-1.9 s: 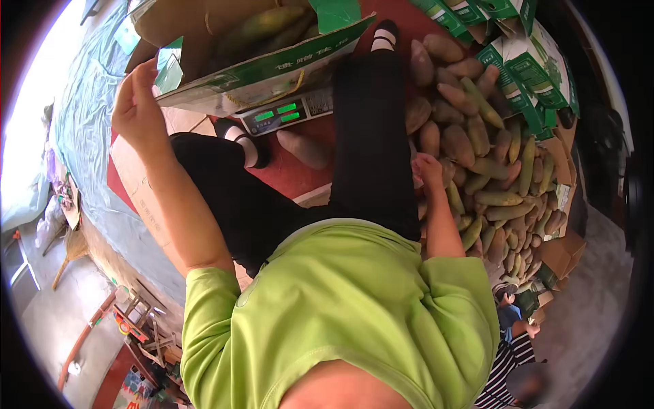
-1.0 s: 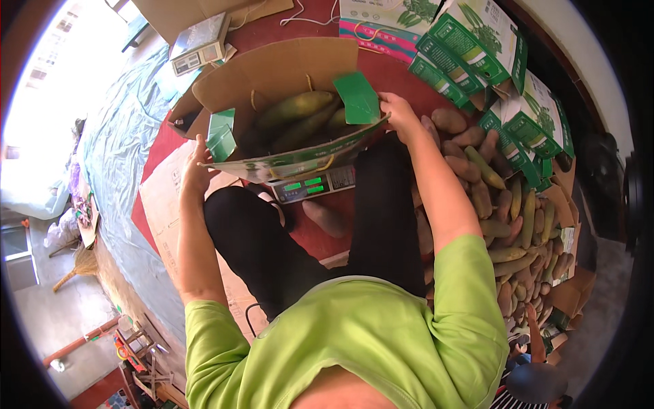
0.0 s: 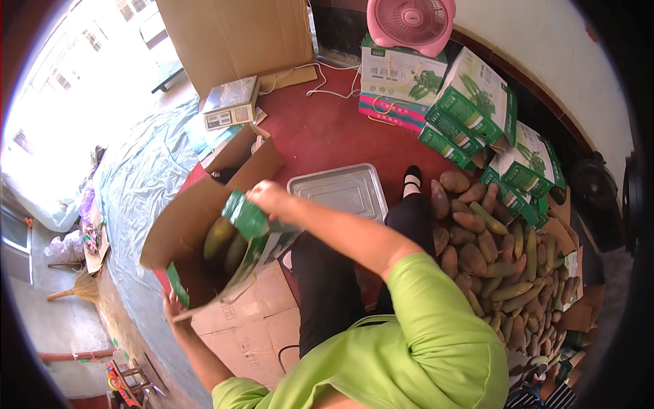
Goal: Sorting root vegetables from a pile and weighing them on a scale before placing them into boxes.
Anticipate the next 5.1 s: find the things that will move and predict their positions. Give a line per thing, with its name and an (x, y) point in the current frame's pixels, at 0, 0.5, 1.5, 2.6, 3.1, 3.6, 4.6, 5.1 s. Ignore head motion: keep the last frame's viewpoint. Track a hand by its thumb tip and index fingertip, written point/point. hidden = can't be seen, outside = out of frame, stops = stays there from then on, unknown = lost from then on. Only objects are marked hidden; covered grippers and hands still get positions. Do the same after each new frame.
green printed cardboard box: (215, 245) (235, 346) (223, 346) stops
green printed cardboard box: (529, 162) (529, 162) (529, 162) (529, 162) (529, 162) (527, 165) (537, 185) (526, 214)
left hand: (159, 290)/(176, 285) (197, 375)/(210, 371) (194, 250)/(196, 242) (348, 225)/(347, 212) (326, 230)/(325, 218) (317, 235)/(317, 224) (329, 233)/(328, 220) (341, 222)/(339, 209)
right hand: (245, 194)/(250, 196) (244, 310)/(257, 305) (411, 163)/(407, 158) (475, 152)/(475, 150) (509, 187)/(513, 185) (529, 198)/(538, 200) (552, 209)/(554, 215) (552, 221)/(557, 212)

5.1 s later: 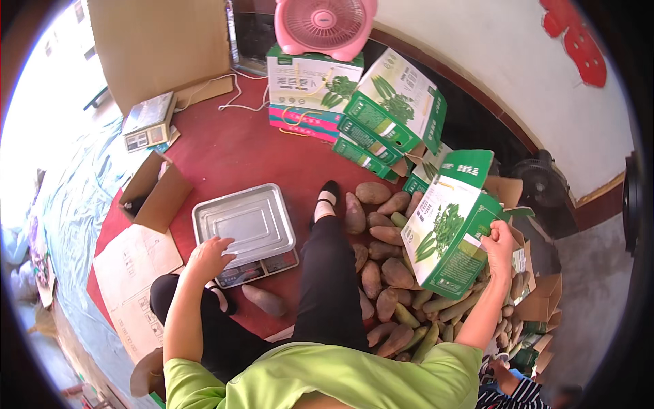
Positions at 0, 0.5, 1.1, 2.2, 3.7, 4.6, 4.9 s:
green printed cardboard box: (452, 230) (430, 206) (223, 202) (224, 216) (232, 210) (222, 218) (222, 220)
long green radish: hidden hidden hidden hidden (430, 341) (394, 257) (306, 201)
left hand: (233, 257)/(231, 242) (216, 255)/(212, 238) (184, 232)/(165, 201) (212, 250)/(216, 245) (180, 251)/(186, 240) (186, 258)/(193, 249) (187, 259)/(193, 250)
right hand: (485, 238)/(491, 228) (476, 234)/(484, 221) (324, 172)/(313, 171) (312, 208)/(308, 198) (424, 355)/(427, 358) (401, 278)/(397, 275) (351, 211)/(342, 201)

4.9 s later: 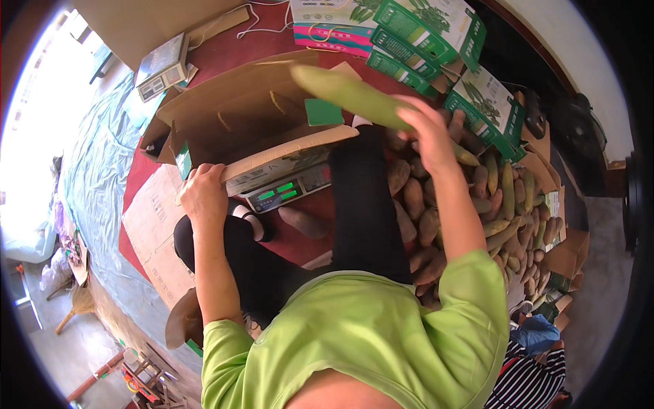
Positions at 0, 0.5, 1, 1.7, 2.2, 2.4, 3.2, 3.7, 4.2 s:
green printed cardboard box: (255, 128) (261, 127) (256, 121) (254, 120) (253, 123) (254, 121) (254, 118) (260, 119) (262, 109)
long green radish: (353, 96) (294, 129) hidden hidden hidden hidden hidden hidden hidden
thick green radish: hidden (456, 263) (456, 263) (456, 263) (456, 263) (457, 262) (470, 255) (444, 112) (246, 142)
left hand: (217, 179)/(223, 168) (213, 177)/(216, 167) (211, 171)/(212, 160) (204, 166)/(207, 157) (203, 167)/(205, 158) (204, 166)/(206, 158) (203, 169)/(206, 157) (211, 178)/(218, 163) (211, 180)/(216, 166)
right hand: (405, 108)/(391, 100) (309, 114)/(304, 107) (449, 233)/(450, 232) (432, 257)/(450, 263) (436, 259)/(450, 264) (450, 259)/(455, 267) (459, 258)/(458, 255) (428, 144)/(427, 137) (236, 163)/(242, 153)

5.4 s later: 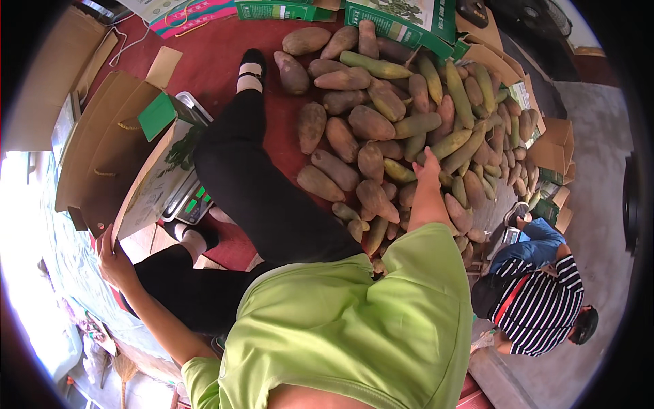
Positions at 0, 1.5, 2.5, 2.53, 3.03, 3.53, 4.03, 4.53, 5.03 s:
green printed cardboard box: (128, 158) (122, 166) (128, 150) (127, 153) (128, 151) (127, 162) (130, 174) (121, 180) (115, 179)
long tapered green radish: (450, 144) (340, 80) hidden hidden hidden hidden hidden hidden hidden
green radish with thin root: (414, 146) (414, 146) (414, 146) (414, 146) (408, 151) (402, 156) (397, 160) (301, 79) (83, 175)
dull green radish: (417, 125) (417, 125) (417, 125) (417, 125) (415, 125) (414, 131) (414, 138) stops
right hand: (427, 146)/(428, 155) (352, 120)/(351, 105) (363, 96)/(365, 91) (375, 104)/(376, 98) (419, 130)/(415, 112) (416, 140)/(414, 131) (395, 175)/(412, 162) (317, 107)/(322, 73) (82, 171)/(90, 155)

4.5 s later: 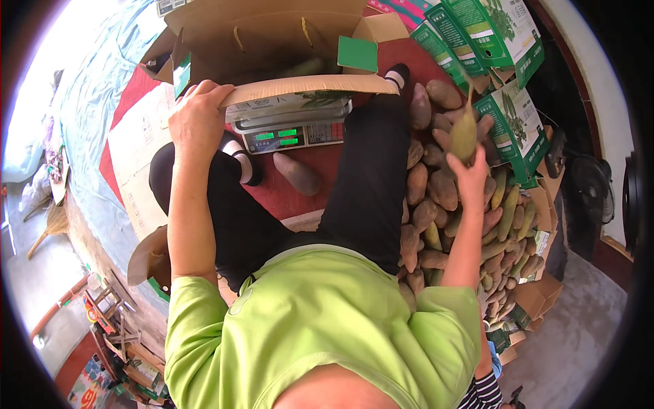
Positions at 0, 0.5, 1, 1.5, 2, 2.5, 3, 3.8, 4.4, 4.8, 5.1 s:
green printed cardboard box: (274, 61) (269, 55) (281, 44) (280, 46) (277, 47) (279, 43) (276, 55) (279, 50) stops
green radish with thin root: (463, 135) (285, 18) hidden hidden hidden hidden hidden hidden hidden hidden hidden
dull green radish: (463, 220) (463, 220) (463, 220) (460, 217) (459, 215) (448, 217) (451, 200) (324, 72) hidden hidden hidden
left hand: (218, 104)/(231, 88) (214, 100)/(230, 86) (208, 95)/(217, 81) (201, 98)/(213, 82) (199, 97)/(213, 80) (199, 97)/(212, 81) (213, 102)/(225, 85) (208, 95)/(223, 81) (203, 94)/(215, 79) stops
right hand: (451, 157)/(467, 139) (284, 14)/(288, 12) (436, 120)/(435, 110) (444, 224)/(453, 230) (448, 220)/(451, 229) (442, 213)/(443, 217) (441, 215)/(443, 209) (383, 64)/(389, 47) (437, 223)/(440, 219) (426, 236)/(433, 223) (424, 236)/(431, 221)

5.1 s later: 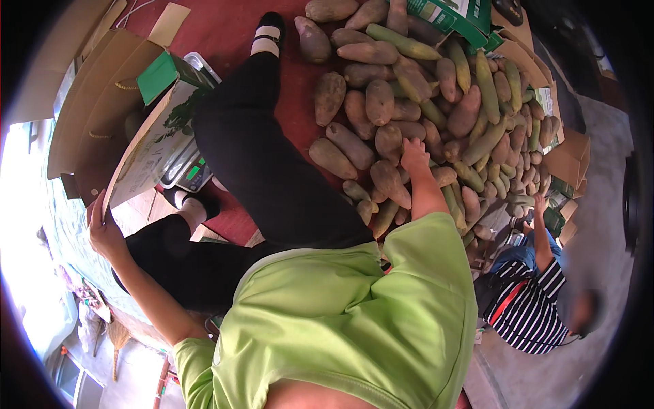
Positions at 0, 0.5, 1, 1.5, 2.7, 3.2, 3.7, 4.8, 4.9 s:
green printed cardboard box: (125, 123) (124, 122) (125, 126) (116, 146) (124, 127) (125, 124) (124, 125) (134, 121) (132, 124)
yellow-green radish: (412, 146) (420, 142) (428, 138) (407, 90) hidden hidden hidden hidden hidden
pointed reddish sweet potato: (390, 183) (390, 183) (390, 183) (390, 183) (390, 183) (390, 183) (390, 181) (302, 103) (302, 103)
right hand: (406, 160)/(406, 140) (408, 157)/(406, 146) (421, 151)/(423, 140) (427, 93)/(443, 75) (381, 128)/(384, 121) (420, 202)/(425, 190) (395, 203)/(407, 189) (391, 195)/(402, 184) (392, 195)/(402, 185)

